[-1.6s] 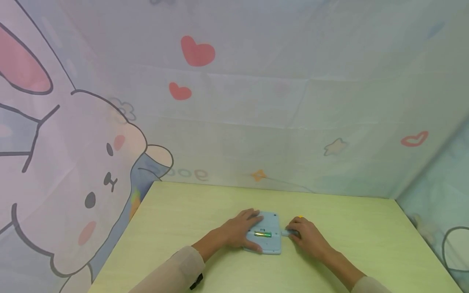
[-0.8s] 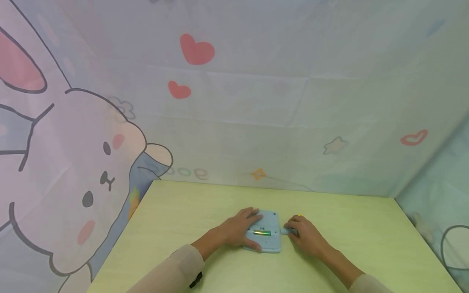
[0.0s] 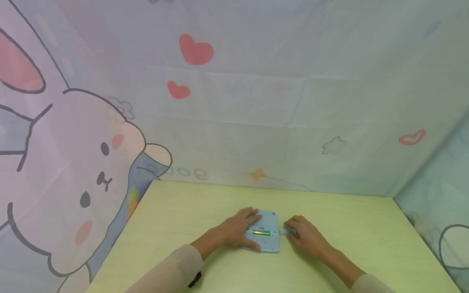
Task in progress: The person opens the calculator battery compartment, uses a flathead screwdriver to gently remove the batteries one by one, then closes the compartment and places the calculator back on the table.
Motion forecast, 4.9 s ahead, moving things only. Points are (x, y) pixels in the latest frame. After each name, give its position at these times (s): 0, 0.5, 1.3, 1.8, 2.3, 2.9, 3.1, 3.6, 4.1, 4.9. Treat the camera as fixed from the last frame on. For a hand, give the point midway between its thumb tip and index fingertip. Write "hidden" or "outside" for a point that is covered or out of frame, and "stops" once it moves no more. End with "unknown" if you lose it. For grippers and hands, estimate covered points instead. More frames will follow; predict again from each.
yellow-handled screwdriver: (299, 216) (299, 216) (299, 216) (300, 229) (300, 225) (299, 227) (298, 230) (300, 224) (300, 217) (301, 216)
right hand: (281, 225) (287, 222) (294, 220) (294, 221) (294, 220) (297, 224) (297, 225) (299, 222) (296, 218) (292, 212)

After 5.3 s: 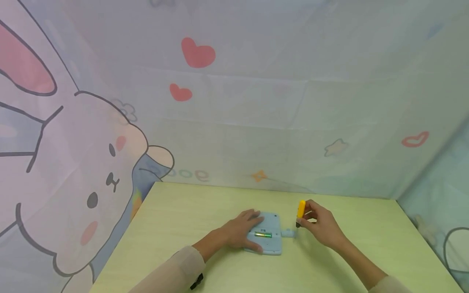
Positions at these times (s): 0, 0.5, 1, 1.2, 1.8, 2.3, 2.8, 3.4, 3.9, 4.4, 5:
yellow-handled screwdriver: (300, 214) (295, 214) (293, 213) (292, 212) (287, 212) (284, 213) (276, 218) (279, 216) (280, 217) (285, 216) (291, 216)
right hand: (292, 212) (287, 212) (285, 212) (283, 211) (279, 210) (275, 212) (269, 217) (271, 217) (271, 217) (275, 215) (279, 214)

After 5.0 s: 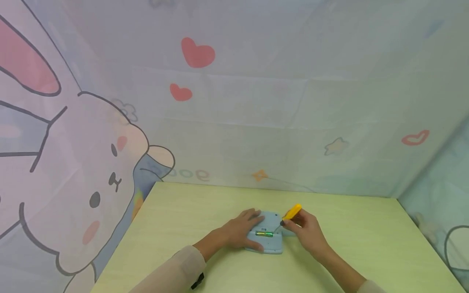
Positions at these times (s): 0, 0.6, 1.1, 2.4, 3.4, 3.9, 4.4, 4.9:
yellow-handled screwdriver: (291, 215) (288, 215) (280, 217) (292, 215) (294, 214) (295, 213) stops
right hand: (279, 214) (278, 215) (273, 217) (281, 214) (284, 212) (286, 211) (288, 213) (291, 213)

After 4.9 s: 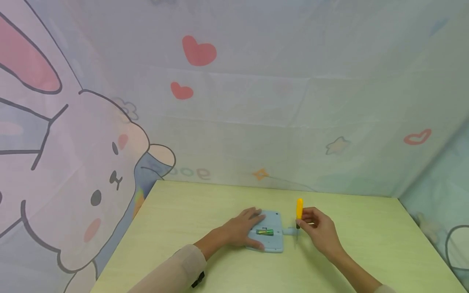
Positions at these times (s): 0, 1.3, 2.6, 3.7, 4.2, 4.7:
yellow-handled screwdriver: (299, 213) (307, 219) (309, 225) (309, 228) (305, 226) (305, 226)
right hand: (292, 213) (300, 217) (303, 222) stops

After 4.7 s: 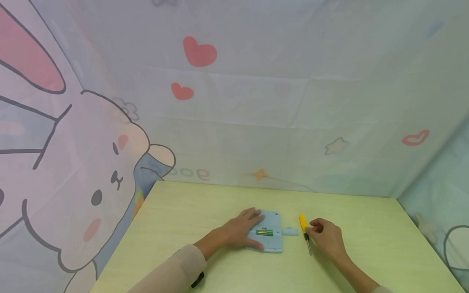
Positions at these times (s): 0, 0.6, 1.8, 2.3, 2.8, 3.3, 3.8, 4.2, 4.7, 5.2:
green and gold battery: (265, 232) (265, 232) (265, 232) (264, 232) (265, 232) (265, 232) (265, 231) (268, 230) (272, 229) (277, 228)
right hand: (302, 222) (293, 221) (271, 223) (265, 225) (265, 227) (266, 228) (266, 227) (267, 222) (271, 221) (276, 218)

